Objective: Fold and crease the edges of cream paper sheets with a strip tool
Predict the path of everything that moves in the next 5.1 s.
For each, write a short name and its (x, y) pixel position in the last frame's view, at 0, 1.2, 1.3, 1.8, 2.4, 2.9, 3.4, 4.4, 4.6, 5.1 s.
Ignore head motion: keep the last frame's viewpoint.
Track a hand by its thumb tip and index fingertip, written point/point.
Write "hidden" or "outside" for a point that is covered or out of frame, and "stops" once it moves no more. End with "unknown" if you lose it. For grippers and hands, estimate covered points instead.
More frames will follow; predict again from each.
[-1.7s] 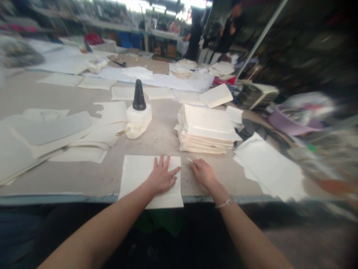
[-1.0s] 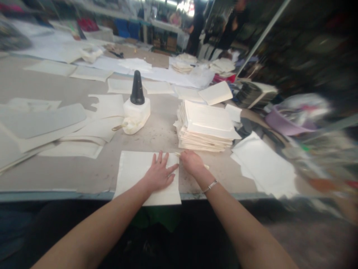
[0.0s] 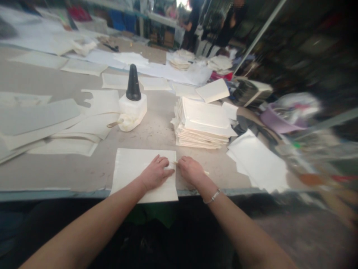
cream strip creasing tool: (191, 167) (190, 175) (191, 175) (187, 188) (188, 155) (190, 175) (188, 159) (188, 194) (187, 199) (193, 191)
left hand: (169, 174)/(173, 173) (170, 176)/(167, 177) (169, 177)/(169, 177) (166, 183)/(167, 181) (167, 187)/(174, 183) (168, 186)/(174, 183) (167, 187)/(173, 185) (162, 189)/(161, 191) (161, 189)/(160, 191) (155, 169)/(156, 156)
right hand: (181, 167)/(180, 168) (179, 174)/(179, 175) (179, 174)/(179, 175) (180, 187)/(178, 188) (179, 153)/(179, 154) (180, 174)/(178, 173) (180, 155)/(179, 157) (180, 185)/(178, 187) (179, 190)/(176, 189) (190, 191)/(191, 199)

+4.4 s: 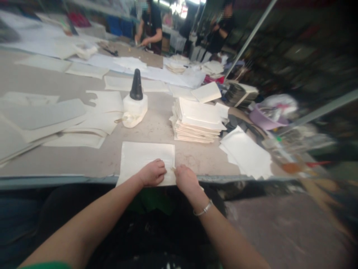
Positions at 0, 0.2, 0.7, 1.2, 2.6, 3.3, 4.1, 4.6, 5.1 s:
cream paper sheet with folded edges: (148, 164) (147, 164) (148, 163) (149, 160) (141, 158) (141, 158) (141, 158) (142, 159) (146, 156)
cream strip creasing tool: (186, 179) (185, 183) (190, 177) (197, 178) (175, 149) (171, 168) (171, 169) (168, 169) (175, 146)
left hand: (164, 175)/(163, 177) (163, 175)/(162, 178) (157, 159)/(157, 149) (152, 136)/(147, 138) (157, 175)/(160, 164) (154, 174)/(156, 170) (153, 176)/(154, 177) (141, 185)/(150, 179) (153, 184)/(157, 175)
right hand: (179, 172)/(177, 174) (179, 176)/(176, 176) (187, 176)/(188, 183) (195, 177)/(196, 185) (170, 149)/(170, 151) (162, 166)/(161, 166) (163, 167)/(160, 167) (162, 164)/(162, 166) (171, 144)/(171, 146)

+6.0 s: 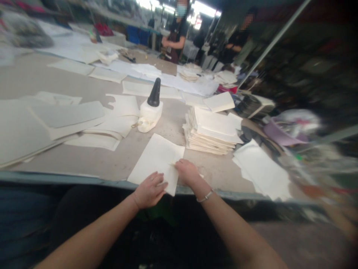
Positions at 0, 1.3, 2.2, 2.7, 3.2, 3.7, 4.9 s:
cream paper sheet with folded edges: (158, 162) (159, 163) (156, 162) (162, 159) (169, 155) (167, 160) (167, 155)
cream strip creasing tool: (187, 170) (184, 190) (182, 171) (185, 174) (189, 177) (188, 174) (195, 169)
left hand: (163, 191)/(168, 185) (163, 190)/(163, 190) (162, 189)/(162, 189) unknown
right hand: (178, 169)/(177, 169) (175, 188)/(173, 189) (178, 169)/(176, 170) unknown

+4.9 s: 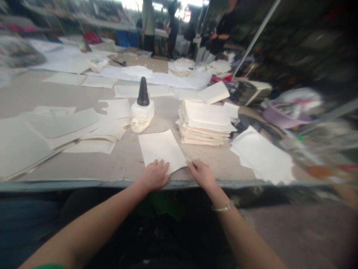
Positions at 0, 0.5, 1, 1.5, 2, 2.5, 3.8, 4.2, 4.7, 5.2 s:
cream paper sheet with folded edges: (162, 152) (162, 154) (161, 154) (161, 155) (165, 151) (168, 153) (167, 154) (167, 154) (168, 154) (165, 159)
cream strip creasing tool: (191, 163) (189, 168) (193, 174) (193, 172) (197, 160) (197, 163) (198, 179) (189, 182) (190, 174) (196, 165)
left hand: (169, 176)/(168, 165) (155, 184)/(162, 170) unknown
right hand: (189, 165)/(190, 171) (185, 166)/(186, 168) (183, 169)/(183, 172) (183, 169)/(184, 171) (193, 161)/(193, 163) (193, 161)/(193, 163) (190, 174)/(188, 174) (184, 177)/(184, 179) (188, 173)/(187, 175) (194, 165)/(194, 169)

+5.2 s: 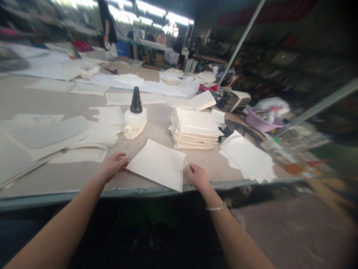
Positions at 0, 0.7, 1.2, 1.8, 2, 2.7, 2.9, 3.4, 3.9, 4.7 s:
cream paper sheet with folded edges: (159, 164) (150, 162) stops
cream strip creasing tool: (189, 169) (184, 162) (181, 159) (188, 172) (189, 176) (191, 184) (191, 189) (182, 159) (189, 169) (183, 179)
left hand: (131, 159)/(129, 158) (140, 174)/(142, 167) (171, 191)/(175, 182) (172, 191)/(176, 184) (171, 191)/(175, 184) (164, 189)/(172, 186) (164, 189)/(170, 187) (167, 191)/(175, 186) (166, 191)/(174, 188) (163, 192)/(170, 190)
right hand: (188, 169)/(187, 173) (184, 163)/(184, 167) (177, 159)/(177, 161) (178, 169)/(179, 172) (179, 174)/(180, 176) (179, 182)/(179, 184) (178, 188)/(179, 190) (179, 159)/(180, 161) (178, 167)/(179, 170) (180, 179)/(182, 182)

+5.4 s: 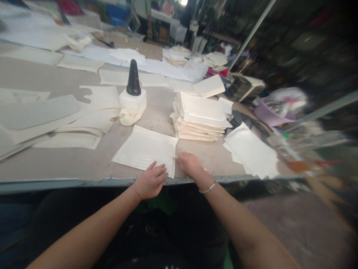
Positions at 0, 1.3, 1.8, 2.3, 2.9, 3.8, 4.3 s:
cream paper sheet with folded edges: (148, 151) hidden hidden hidden (138, 169) stops
cream strip creasing tool: (189, 163) (188, 168) (191, 177) (195, 189) (168, 151) (165, 178) (141, 211)
right hand: (178, 159)/(178, 161) (184, 175)/(185, 172) unknown

